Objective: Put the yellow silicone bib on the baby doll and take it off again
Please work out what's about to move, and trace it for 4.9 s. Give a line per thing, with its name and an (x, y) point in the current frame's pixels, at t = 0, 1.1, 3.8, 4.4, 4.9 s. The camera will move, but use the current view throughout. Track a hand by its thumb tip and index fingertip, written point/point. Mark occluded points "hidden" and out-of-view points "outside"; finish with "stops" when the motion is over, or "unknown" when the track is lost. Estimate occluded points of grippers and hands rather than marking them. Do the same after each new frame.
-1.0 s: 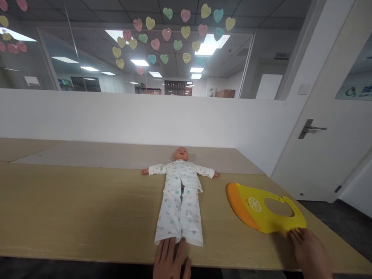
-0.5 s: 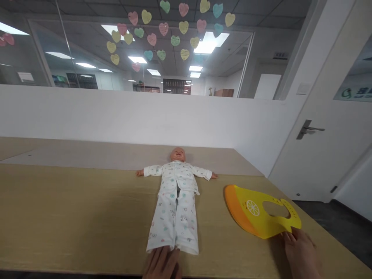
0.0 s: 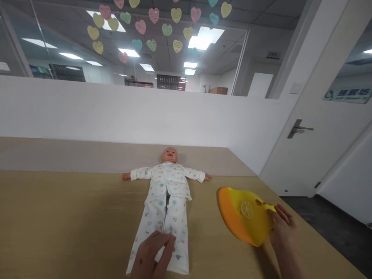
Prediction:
yellow silicone bib with orange pocket: (246, 215) (175, 179) (175, 184) (176, 187) (177, 188)
left hand: (173, 241)/(177, 236) (156, 161)/(157, 155) (163, 160)/(166, 158) (164, 162)/(164, 155) (161, 160)/(157, 152)
right hand: (268, 207)/(278, 208) (201, 152)/(203, 149) (171, 157)/(170, 159) (173, 158)/(172, 158) unknown

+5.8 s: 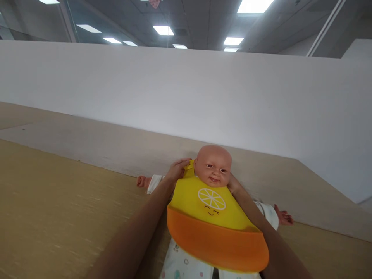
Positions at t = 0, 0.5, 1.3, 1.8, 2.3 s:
left hand: (190, 162)/(191, 159) (195, 163)/(193, 163) (193, 166)/(198, 166) (189, 165)/(197, 163) (192, 165)/(199, 167)

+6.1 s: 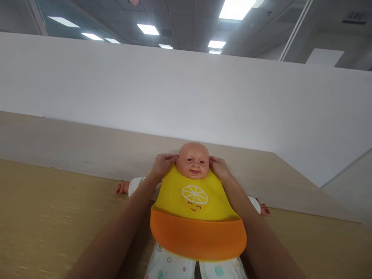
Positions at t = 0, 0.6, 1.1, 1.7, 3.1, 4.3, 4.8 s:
yellow silicone bib with orange pocket: (196, 212) (193, 208) (194, 205) (193, 203) (190, 195) stops
left hand: (180, 159)/(181, 159) (177, 163)/(180, 167) (177, 166)/(180, 169) (174, 177)/(174, 173) (140, 201)/(152, 192) (140, 278)/(153, 246) (148, 267)/(150, 247)
right hand: (204, 162)/(200, 161) (203, 167)/(198, 166) (205, 172)/(200, 172) (213, 189)/(210, 182) (248, 223)/(245, 212) (243, 263)/(232, 228) (230, 274)/(226, 242)

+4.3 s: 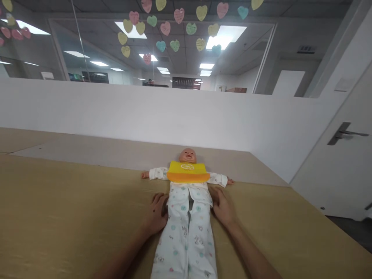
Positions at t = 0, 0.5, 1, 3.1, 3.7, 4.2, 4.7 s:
left hand: (163, 210)/(169, 198) (167, 205)/(167, 200) (162, 199)/(165, 196) outside/(173, 253) (175, 273)/(180, 249) unknown
right hand: (217, 204)/(211, 189) (208, 206)/(207, 194) (213, 206)/(212, 197) (207, 205)/(210, 198) (209, 205)/(209, 200) (214, 210)/(209, 199) (209, 168)/(210, 165)

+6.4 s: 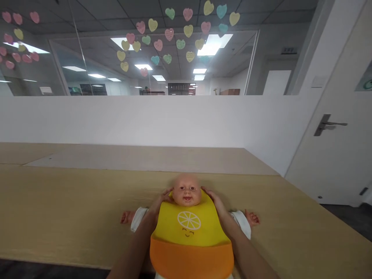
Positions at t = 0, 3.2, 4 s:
yellow silicone bib with orange pocket: (190, 235) (188, 255) (188, 253)
baby doll in white pajamas: (191, 244) (189, 259) (188, 259)
left hand: (174, 201)/(175, 187) (175, 200)/(180, 196) (173, 202)/(178, 196)
right hand: (205, 192)/(202, 189) (194, 184)/(195, 190) (198, 183)/(198, 190)

